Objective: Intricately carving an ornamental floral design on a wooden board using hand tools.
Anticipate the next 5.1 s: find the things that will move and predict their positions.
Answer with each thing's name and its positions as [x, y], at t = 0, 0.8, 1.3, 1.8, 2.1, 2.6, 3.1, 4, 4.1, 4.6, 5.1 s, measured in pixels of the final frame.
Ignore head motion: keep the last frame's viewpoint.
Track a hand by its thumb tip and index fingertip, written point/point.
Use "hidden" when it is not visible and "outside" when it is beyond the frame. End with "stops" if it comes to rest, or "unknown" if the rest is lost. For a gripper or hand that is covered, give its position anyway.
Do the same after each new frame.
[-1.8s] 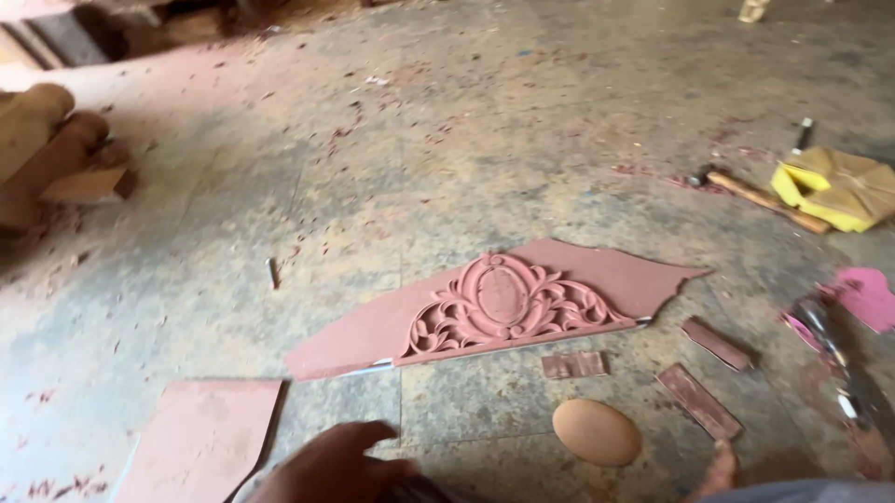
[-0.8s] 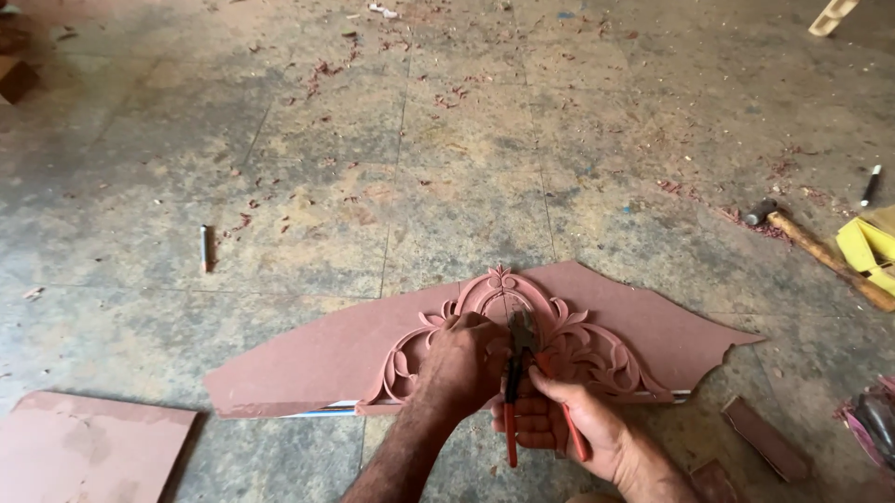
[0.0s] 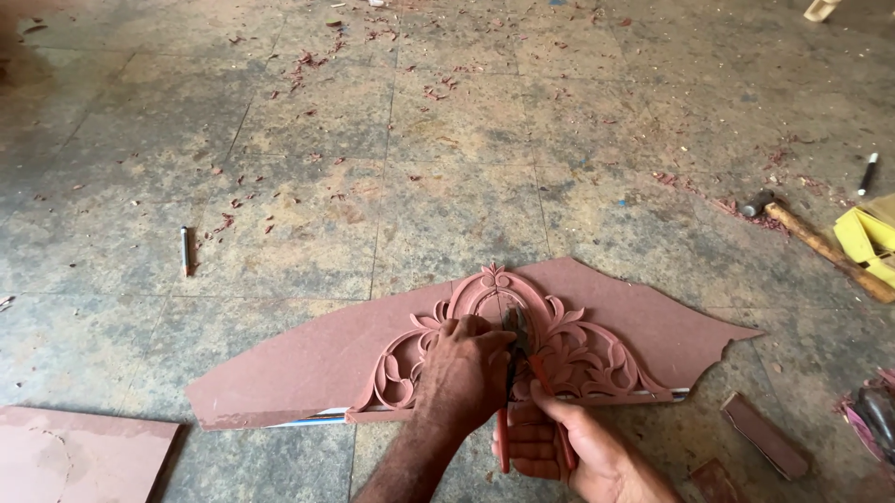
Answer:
red-handled pliers: [523, 374] [514, 372] [522, 369] [678, 328] [776, 330] [779, 310] [796, 336] stops
pink board with floral carving: [485, 338] [485, 338] [485, 338] [485, 338] [485, 338] [485, 338] [494, 341] [494, 383] [492, 376] [496, 356] [491, 344]
tan oval wooden dome: outside outside outside outside outside outside outside outside outside [666, 402] [673, 329]
left hand: [501, 355]/[507, 338] [506, 364]/[505, 334] [515, 368]/[511, 337] [330, 293]/[312, 273] [205, 462]/[175, 389] [138, 460]/[146, 397] [270, 415]/[250, 354] outside/[438, 490] outside/[453, 496] [479, 436]/[481, 411] outside/[625, 478]
right hand: [535, 384]/[505, 417] [528, 385]/[494, 427] [539, 380]/[502, 430] [690, 324]/[652, 328] [759, 339]/[774, 371] [727, 331]/[759, 313] [640, 353]/[649, 317] outside/[615, 470] outside/[605, 470] [669, 410]/[667, 390] [722, 317]/[741, 305]

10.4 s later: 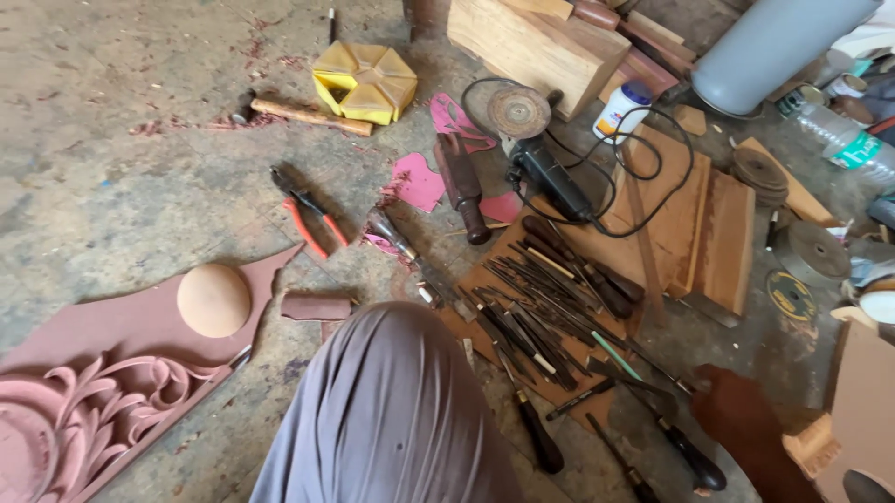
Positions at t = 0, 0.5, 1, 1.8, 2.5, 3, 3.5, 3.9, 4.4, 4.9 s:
dark-handled carving chisel: [682, 384] [511, 348] [151, 273] [154, 498] outside outside outside outside [48, 500] outside
right hand: [694, 397]/[695, 380] [557, 268]/[549, 256] [197, 338]/[186, 269] outside/[173, 493] outside outside/[189, 499] outside outside outside/[64, 490] outside

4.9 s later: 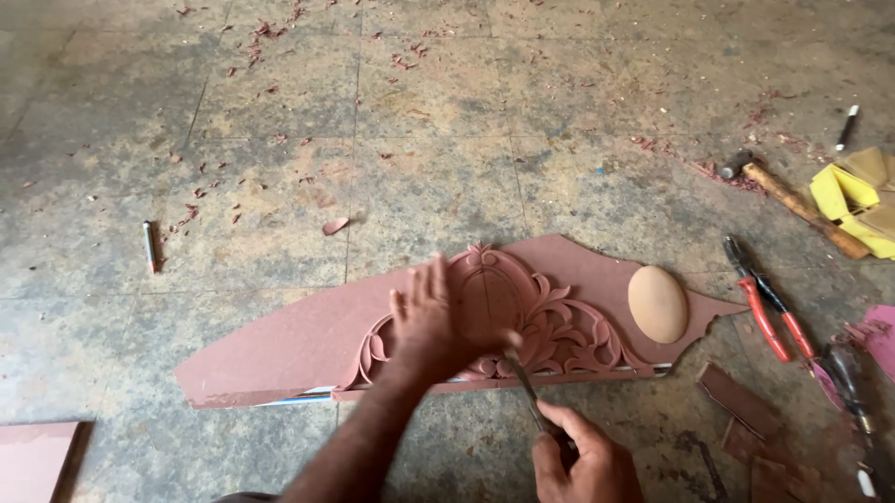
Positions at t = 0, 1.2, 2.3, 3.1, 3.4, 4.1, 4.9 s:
dark-handled carving chisel: [537, 409] [529, 394] [528, 380] [572, 352] [571, 375] [541, 393] [531, 374]
left hand: [514, 345]/[429, 252] [520, 344]/[447, 262] [519, 331]/[446, 261] [505, 330]/[457, 254] [492, 294]/[494, 287] [531, 357]/[457, 247] [527, 327]/[455, 250]
right hand: [541, 431]/[543, 402] [534, 417]/[537, 385] [537, 410]/[538, 386] [577, 377]/[574, 354] [574, 401]/[578, 375] [544, 419]/[546, 392] [541, 394]/[543, 369]

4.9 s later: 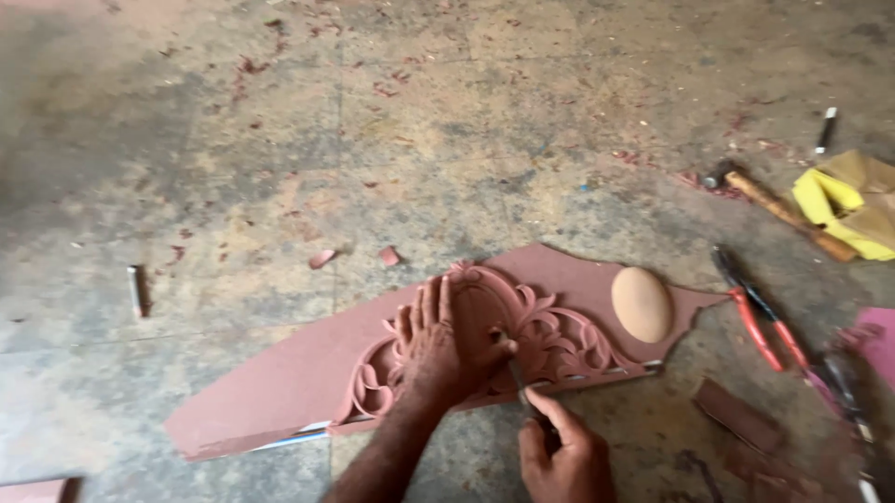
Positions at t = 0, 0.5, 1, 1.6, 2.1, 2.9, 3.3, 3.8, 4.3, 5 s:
dark-handled carving chisel: [524, 398] [550, 391] [536, 410] [527, 385] [532, 380] [534, 406] [529, 400] [528, 387] [532, 391] [530, 378]
left hand: [517, 350]/[441, 275] [496, 323]/[485, 308] [522, 371]/[446, 266] [519, 347]/[444, 266] [514, 334]/[449, 266] [517, 366]/[442, 267] [514, 352]/[439, 263] [511, 342]/[440, 263] [517, 347]/[441, 265] [505, 330]/[438, 269]
right hand: [535, 419]/[536, 392] [557, 419]/[558, 394] [541, 436]/[544, 411] [533, 412]/[532, 386] [537, 402]/[534, 377] [536, 435]/[538, 406] [534, 420]/[535, 389] [535, 409]/[533, 380] [536, 413]/[536, 385] [539, 396]/[534, 371]

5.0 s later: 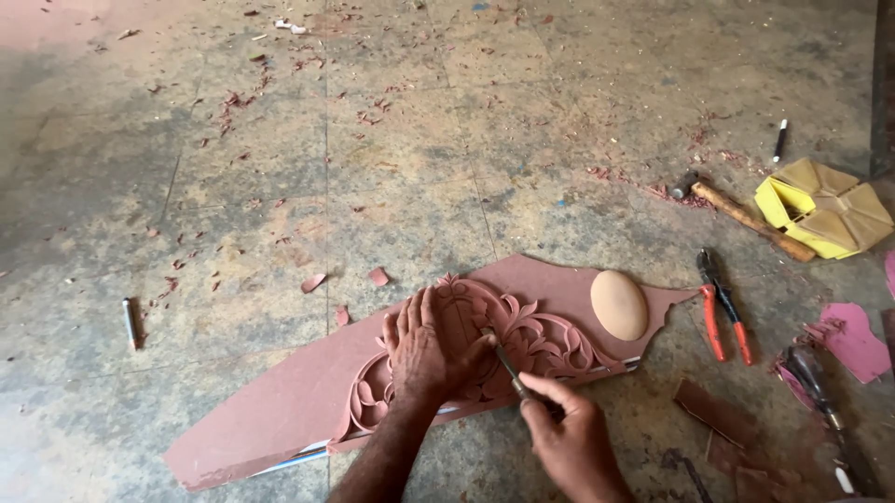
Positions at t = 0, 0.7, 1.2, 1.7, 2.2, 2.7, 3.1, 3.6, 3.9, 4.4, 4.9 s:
dark-handled carving chisel: [517, 384] [532, 389] [516, 414] [504, 399] [529, 403] [513, 422] [510, 417] [495, 398] [545, 370] [526, 411] [512, 392]
left hand: [491, 340]/[423, 284] [457, 300]/[455, 284] [501, 375]/[429, 278] [493, 355]/[429, 279] [455, 300]/[452, 295] [497, 383]/[429, 280] [496, 378]/[427, 284] [485, 363]/[428, 282] [478, 350]/[461, 305] [500, 366]/[426, 269] [494, 353]/[432, 276]
right hand: [527, 401]/[521, 378] [541, 409]/[542, 383] [521, 439]/[520, 415] [516, 417]/[512, 390] [533, 423]/[533, 398] [515, 441]/[514, 415] [509, 434]/[508, 405] [504, 420]/[501, 391] [542, 394]/[541, 368] [529, 432]/[526, 408] [522, 415]/[518, 387]

